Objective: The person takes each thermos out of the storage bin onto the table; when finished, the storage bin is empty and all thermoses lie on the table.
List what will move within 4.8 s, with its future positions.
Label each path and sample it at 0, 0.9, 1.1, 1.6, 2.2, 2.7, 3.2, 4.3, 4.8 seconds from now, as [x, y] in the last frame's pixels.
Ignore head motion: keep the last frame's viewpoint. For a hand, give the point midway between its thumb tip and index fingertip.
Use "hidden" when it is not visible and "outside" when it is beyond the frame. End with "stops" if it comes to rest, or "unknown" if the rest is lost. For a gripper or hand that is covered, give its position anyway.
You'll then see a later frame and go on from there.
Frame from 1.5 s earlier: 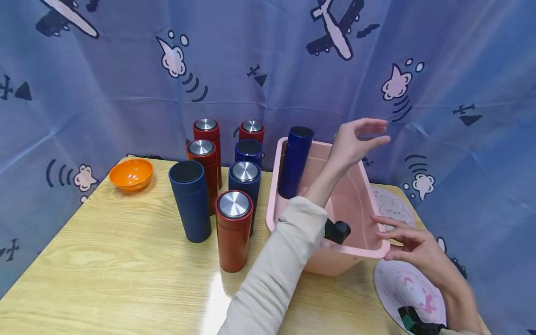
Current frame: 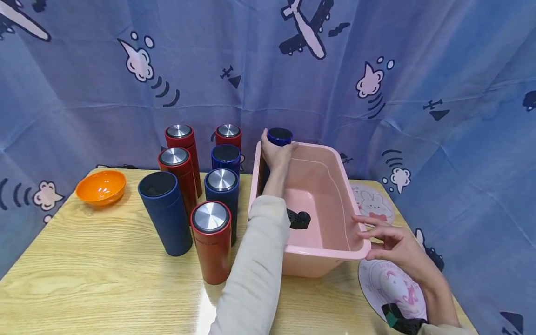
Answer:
glossy blue thermos: [275, 158] [297, 176] [303, 176] [306, 177] [329, 163] [332, 167] [316, 180] hidden hidden
left hand: [290, 136] [314, 160] [321, 164] [326, 158] [346, 137] [349, 140] [333, 152] unknown

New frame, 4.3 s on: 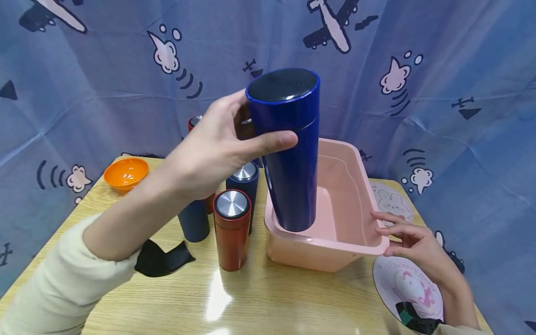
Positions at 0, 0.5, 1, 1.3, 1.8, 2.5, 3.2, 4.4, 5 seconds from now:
glossy blue thermos: hidden hidden [226, 235] [206, 256] [164, 241] [161, 236] [181, 232] stops

